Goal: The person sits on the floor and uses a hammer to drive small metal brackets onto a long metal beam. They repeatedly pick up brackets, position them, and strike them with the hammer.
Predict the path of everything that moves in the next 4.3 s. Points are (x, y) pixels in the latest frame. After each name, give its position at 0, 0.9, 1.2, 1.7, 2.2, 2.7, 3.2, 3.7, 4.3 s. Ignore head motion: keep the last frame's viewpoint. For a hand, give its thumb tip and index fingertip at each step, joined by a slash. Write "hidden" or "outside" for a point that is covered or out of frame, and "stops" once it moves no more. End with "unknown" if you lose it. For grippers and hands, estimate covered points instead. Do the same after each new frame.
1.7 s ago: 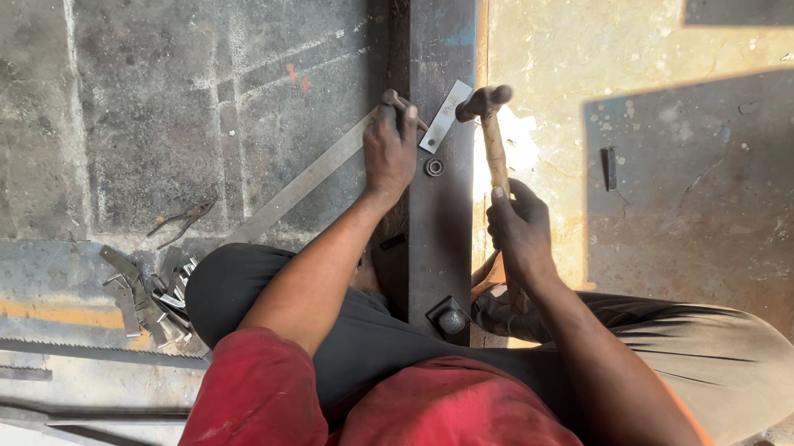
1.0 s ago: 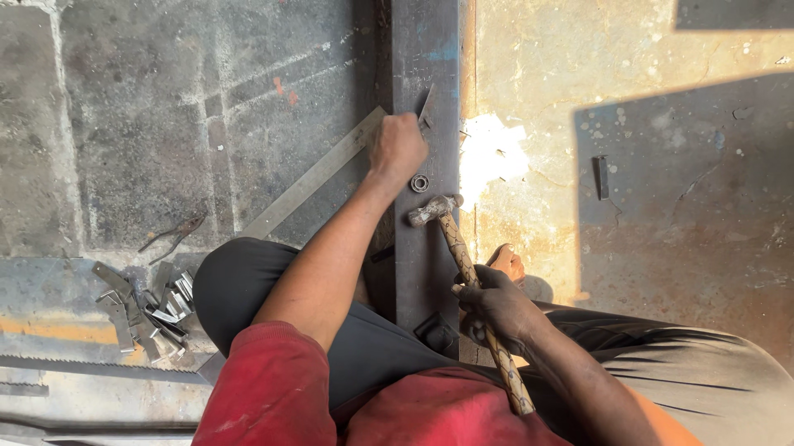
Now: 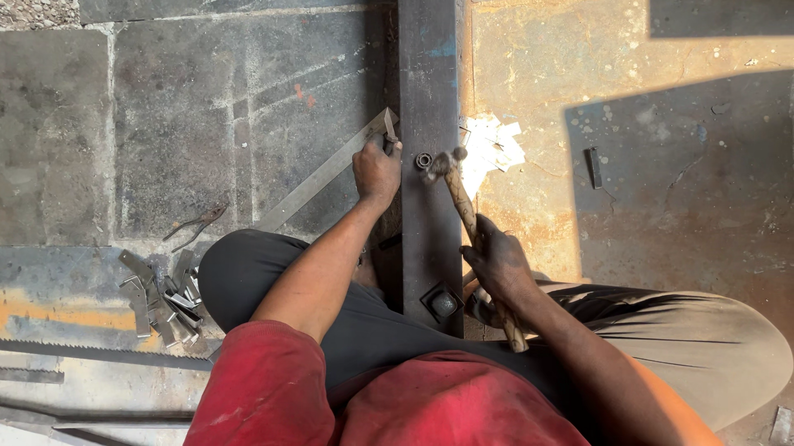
ball-peen hammer with wooden handle: (474, 235) (464, 175) (481, 158) (489, 151) (496, 183) (508, 188) outside (558, 192) (491, 220)
flat metal bracket with pin: (390, 130) (402, 162) (400, 134) (404, 135) (386, 135) (398, 150) (398, 144) (408, 169) (403, 179)
small steel punch: hidden hidden hidden hidden hidden hidden (398, 184) (386, 204) hidden
left hand: (399, 144)/(387, 145) (410, 164)/(401, 151) (407, 156)/(400, 156) (409, 153)/(399, 148) (391, 142)/(378, 141) (403, 158)/(394, 153) (404, 142)/(400, 138) (412, 174)/(402, 171) (409, 184)/(395, 185)
right hand: (460, 249)/(477, 216) (474, 196)/(471, 157) (487, 184)/(488, 147) (493, 181)/(496, 141) (488, 198)/(495, 173) (494, 180)/(500, 202) outside (532, 184)/(546, 162) (475, 219)/(466, 181)

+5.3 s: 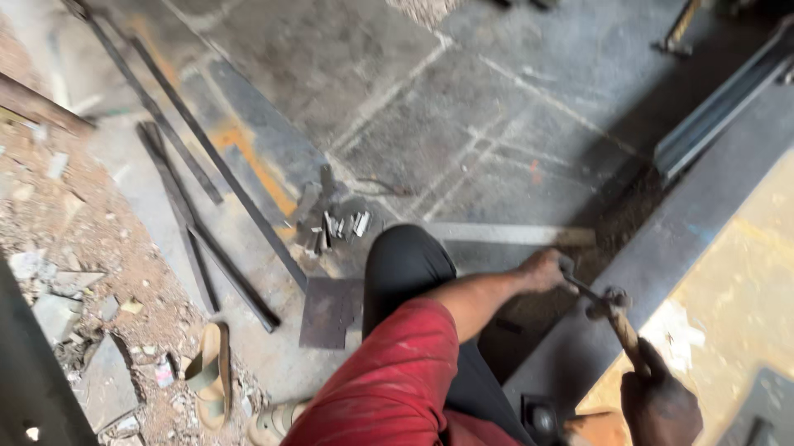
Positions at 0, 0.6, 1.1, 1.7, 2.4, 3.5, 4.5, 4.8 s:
ball-peen hammer with wooden handle: (643, 362) (675, 393) (687, 402) (690, 391) (680, 403) (675, 395) (683, 396) (690, 380)
flat metal bracket with pin: (583, 290) (589, 302) (595, 299) (590, 296) (584, 310) (568, 304) (593, 301) (588, 301)
left hand: (574, 286)/(560, 274) (588, 304)/(574, 295) (590, 300)/(576, 293) (583, 300)/(580, 294) (581, 301)/(564, 301) (568, 293)/(557, 290) (584, 299)/(582, 287) (579, 303)/(584, 288)
right hand: (628, 367)/(640, 334) (665, 380)/(669, 342) (672, 381)/(665, 343) (680, 380)/(672, 344) (659, 383)/(675, 382) (663, 373)/(658, 335) (658, 383)/(664, 350) (674, 374)/(692, 342)

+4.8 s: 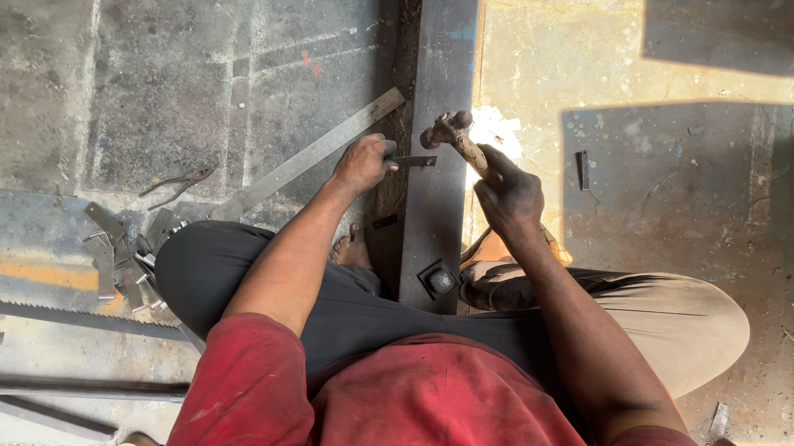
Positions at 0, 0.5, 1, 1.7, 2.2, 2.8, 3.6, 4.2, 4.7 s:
ball-peen hammer with wooden handle: (496, 182) (493, 185) (493, 188) (477, 197) (483, 199) (494, 202) (506, 194) (496, 180) (496, 170)
flat metal bracket with pin: (404, 161) (404, 166) (397, 166) (393, 181) (393, 186) (398, 178) (404, 159) (405, 159) (402, 171)
small steel punch: hidden hidden hidden (346, 204) (346, 208) (350, 202) (350, 145) (350, 150) (353, 207)
left hand: (398, 168)/(395, 151) (395, 173)/(391, 155) (394, 165)/(382, 161) (396, 176)/(378, 181) (395, 177)/(378, 183) (398, 167)/(388, 177) (396, 160)/(391, 154) (386, 158)/(391, 155) (396, 165)/(388, 179)
right hand: (485, 185)/(483, 150) (485, 183)/(480, 153) (477, 182)/(471, 157) (468, 192)/(469, 190) (474, 193)/(471, 190) (481, 189)/(478, 183) (485, 171)/(486, 179) (483, 160)/(485, 166) (478, 162)/(491, 160)

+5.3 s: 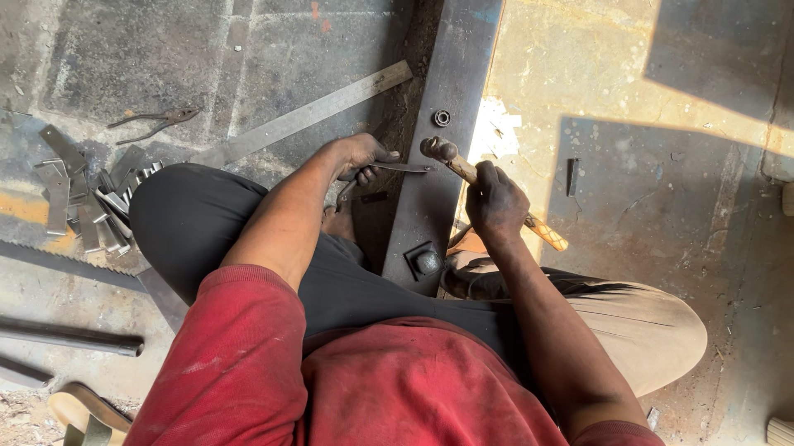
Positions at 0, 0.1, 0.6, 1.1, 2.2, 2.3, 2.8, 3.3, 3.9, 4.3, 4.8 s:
ball-peen hammer with wooden handle: (489, 190) (492, 193) (495, 197) (474, 216) stops
flat metal bracket with pin: (398, 167) (398, 168) (411, 139) (473, 152) (475, 153) (472, 154) (452, 161) (437, 167) (436, 168) (433, 170) (430, 172)
small steel punch: (346, 188) (348, 187) (372, 156) (435, 140) (432, 205) (432, 210) (487, 164) (448, 169) (447, 175) (442, 163) (441, 174)
left hand: (397, 156)/(386, 168) (399, 156)/(387, 166) (411, 127)/(393, 138) (468, 156)/(457, 151) (466, 168)/(472, 166) (454, 170)/(456, 167) (418, 175)/(419, 179) (423, 163)/(435, 153) (422, 159)/(433, 154) (421, 157)/(426, 160) (417, 151)/(422, 157)
right hand: (477, 181)/(480, 178) (476, 177)/(481, 183) (481, 188)/(488, 172) (522, 135)/(495, 153) (428, 205)/(429, 185) (428, 205)/(426, 198) (480, 163)/(485, 155) (456, 166)/(459, 156) (451, 173)/(453, 167) (450, 171)/(457, 170) (447, 179)/(447, 175)

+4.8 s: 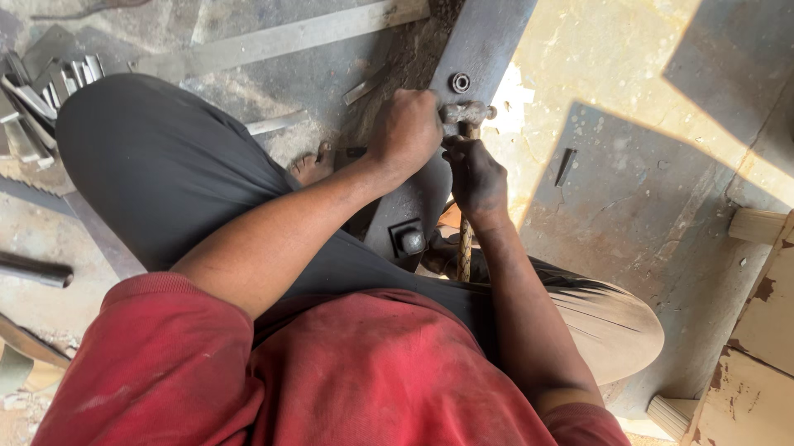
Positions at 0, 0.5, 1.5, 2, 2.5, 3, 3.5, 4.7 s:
ball-peen hammer with wooden handle: (468, 198) (468, 198) (468, 198) (519, 152) (557, 184) (537, 166) (508, 178) (501, 167)
flat metal bracket with pin: (439, 138) (434, 140) (413, 139) (437, 117) (421, 147) (425, 145) (428, 142) (431, 132)
small steel punch: (452, 144) (462, 141) (466, 191) hidden hidden hidden hidden hidden
left hand: (430, 110)/(434, 118) (421, 111)/(424, 120) (404, 143)/(395, 126) (428, 131)/(417, 109) (418, 150)/(394, 144) (419, 148)/(399, 152) (420, 147)/(400, 151) (424, 144)/(404, 150)
right hand: (457, 151)/(459, 147) (468, 144)/(482, 145) (453, 180)/(469, 186) (493, 160)/(514, 168) (532, 174)/(547, 176) (527, 166)/(539, 160) (508, 181)/(518, 172) (512, 172)/(511, 169)

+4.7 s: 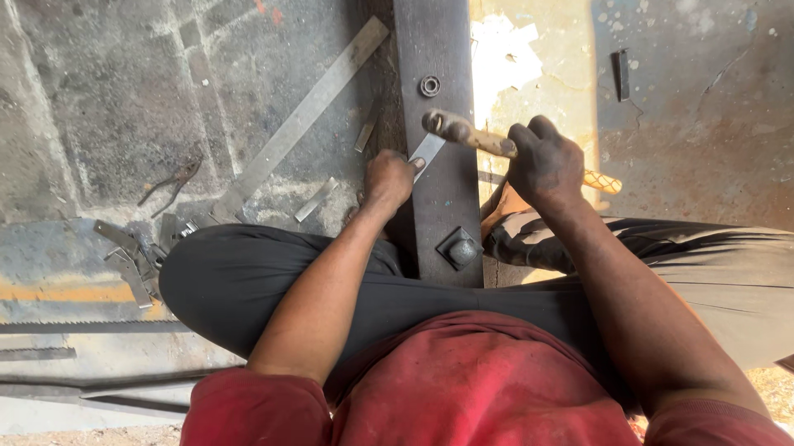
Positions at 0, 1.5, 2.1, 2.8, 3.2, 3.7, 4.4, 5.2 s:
ball-peen hammer with wooden handle: (509, 149) (504, 151) (500, 138) (512, 181) (480, 216) (480, 216) (480, 216) hidden
flat metal bracket with pin: (424, 154) (337, 136) (377, 106) (406, 101) (411, 116) (411, 129) (422, 136) (261, 138)
left hand: (422, 168)/(409, 182) (354, 148)/(331, 124) (392, 110)/(345, 70) (428, 117)/(396, 56) (422, 124)/(391, 76) (432, 137)/(409, 98) (440, 157)/(440, 132) (261, 130)/(243, 134)
right hand: (515, 153)/(515, 149) (509, 159)/(484, 146) (486, 157)/(497, 155) (508, 144)/(528, 143) (464, 135)/(458, 151) (451, 150)/(444, 173) (459, 134)/(460, 164) (416, 144)/(420, 150)

